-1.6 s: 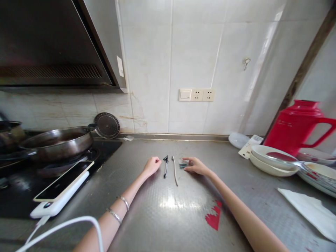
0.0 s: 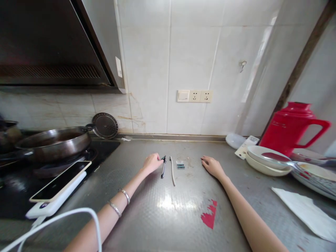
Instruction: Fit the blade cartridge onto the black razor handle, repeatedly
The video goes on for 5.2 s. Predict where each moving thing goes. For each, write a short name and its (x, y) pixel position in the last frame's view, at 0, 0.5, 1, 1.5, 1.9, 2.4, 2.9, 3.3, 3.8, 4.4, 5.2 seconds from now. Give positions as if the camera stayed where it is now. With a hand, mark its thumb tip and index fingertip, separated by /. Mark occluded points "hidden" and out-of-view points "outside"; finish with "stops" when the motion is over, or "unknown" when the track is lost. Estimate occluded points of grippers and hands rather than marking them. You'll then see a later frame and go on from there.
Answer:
black and silver razor handle: (164, 168) (161, 168) (161, 163) (158, 164) (158, 167) (158, 169) (158, 170) (158, 170) (157, 160) (160, 159) (163, 162)
left hand: (162, 161)/(159, 161) (163, 164)/(161, 167) (162, 158)/(162, 160) (159, 159)/(161, 161) (160, 157)/(161, 163) (160, 158)/(161, 166) (160, 160)/(160, 167) (160, 160)/(160, 167) (159, 151)/(161, 156) (162, 154)/(165, 155) (166, 156)/(168, 157)
right hand: (203, 162)/(201, 159) (203, 161)/(201, 159) (203, 161)/(201, 159) (203, 162)/(201, 159) (203, 161)/(201, 159) (203, 162)/(201, 159) (203, 162)/(201, 159) (203, 162)/(201, 159) (203, 161)/(201, 159) (203, 161)/(201, 159) (171, 172)/(178, 177)

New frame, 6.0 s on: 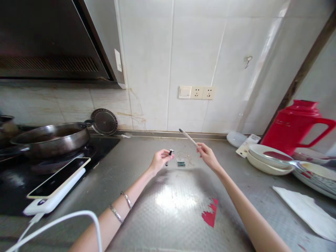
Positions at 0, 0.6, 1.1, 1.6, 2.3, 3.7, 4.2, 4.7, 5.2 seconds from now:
white toothbrush: (191, 140) (185, 151) (186, 151) (187, 150) (188, 151) (190, 152) (188, 151) (184, 154) (190, 152)
right hand: (197, 147)/(194, 146) (192, 152)/(189, 150) (192, 152)/(189, 151) (191, 152)/(189, 151) (192, 152)/(189, 152) (193, 153)/(190, 153) (194, 153)/(190, 151) (192, 154)/(189, 152) (194, 153)/(191, 153)

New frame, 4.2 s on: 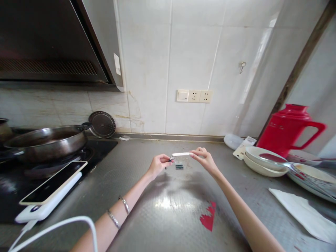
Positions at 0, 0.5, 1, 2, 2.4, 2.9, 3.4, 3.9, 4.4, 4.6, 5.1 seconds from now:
white toothbrush: (186, 154) (183, 156) (188, 154) (186, 154) (187, 146) (185, 154) (184, 162) (185, 169) (184, 168) (173, 176) (183, 172)
left hand: (174, 163)/(171, 161) (173, 163)/(171, 161) (172, 162)/(170, 160) (175, 164)/(172, 161) (173, 160)/(170, 159) (170, 157)/(172, 160) (168, 158)/(168, 162) (169, 159)/(170, 162) (171, 161)/(172, 163) stops
right hand: (192, 155)/(188, 154) (190, 156)/(187, 155) (191, 155)/(189, 155) (191, 156)/(188, 155) (193, 152)/(188, 151) (186, 159)/(186, 160) (186, 173)/(184, 164) (185, 183)/(186, 171) (181, 183)/(184, 171) (175, 188)/(178, 174) (179, 187)/(184, 175)

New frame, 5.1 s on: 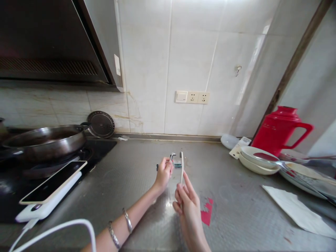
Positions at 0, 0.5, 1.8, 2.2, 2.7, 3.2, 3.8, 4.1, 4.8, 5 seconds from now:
black and silver razor handle: (170, 162) (172, 162) (170, 165) (168, 162) (169, 167) (171, 170) (169, 168) stops
white toothbrush: (182, 171) (183, 169) (193, 155) (186, 155) (185, 159) (187, 161) (192, 150) (179, 163) (173, 178) (177, 171)
left hand: (172, 160)/(172, 164) (174, 161)/(173, 165) (171, 159)/(174, 163) (168, 159)/(172, 163) (170, 161)/(172, 166) (175, 168)/(173, 170) (172, 164)/(172, 168) (170, 162)/(172, 168) stops
right hand: (178, 185)/(183, 174) (179, 183)/(184, 172) (196, 161)/(187, 164) (190, 154)/(194, 164) (190, 157)/(193, 168) (191, 158)/(194, 168) (195, 153)/(194, 164) (182, 169)/(178, 175) (176, 185)/(170, 191) (177, 185)/(171, 190)

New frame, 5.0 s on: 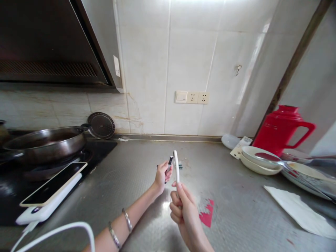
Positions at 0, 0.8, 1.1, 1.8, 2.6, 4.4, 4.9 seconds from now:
white toothbrush: (177, 173) (175, 175) (176, 173) (179, 150) (176, 158) (183, 155) (183, 156)
left hand: (170, 162)/(171, 170) (169, 162)/(170, 169) (169, 162)/(170, 169) (163, 162)/(166, 165) (165, 165)/(168, 168) (166, 160)/(169, 168) (167, 160)/(169, 168)
right hand: (177, 187)/(172, 192) (176, 188)/(170, 193) (176, 188)/(170, 192) (183, 150)/(183, 156) (179, 155)/(183, 162) (183, 154)/(186, 161) unknown

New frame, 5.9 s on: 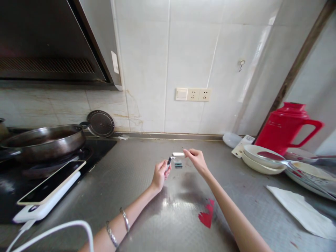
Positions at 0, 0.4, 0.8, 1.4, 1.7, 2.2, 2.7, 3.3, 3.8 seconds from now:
black and silver razor handle: (168, 166) (169, 167) (169, 168) (166, 160) (166, 160) (165, 158) (166, 158) (166, 159) (166, 165)
white toothbrush: (184, 154) (184, 155) (184, 158) (185, 149) (185, 147) (175, 162) (175, 169) (187, 164) (178, 161)
left hand: (168, 160)/(170, 168) (169, 161)/(170, 170) (170, 162)/(171, 172) (166, 157)/(169, 163) (166, 156)/(167, 160) (166, 157)/(166, 162) (168, 158)/(167, 163) (167, 157)/(168, 161) (168, 158)/(171, 164)
right hand: (185, 151)/(187, 160) (184, 152)/(188, 162) (183, 153)/(187, 163) (188, 151)/(183, 155) (183, 151)/(181, 149) (174, 169)/(172, 162) (175, 171)/(173, 164) (184, 168)/(184, 158) (180, 170)/(178, 162)

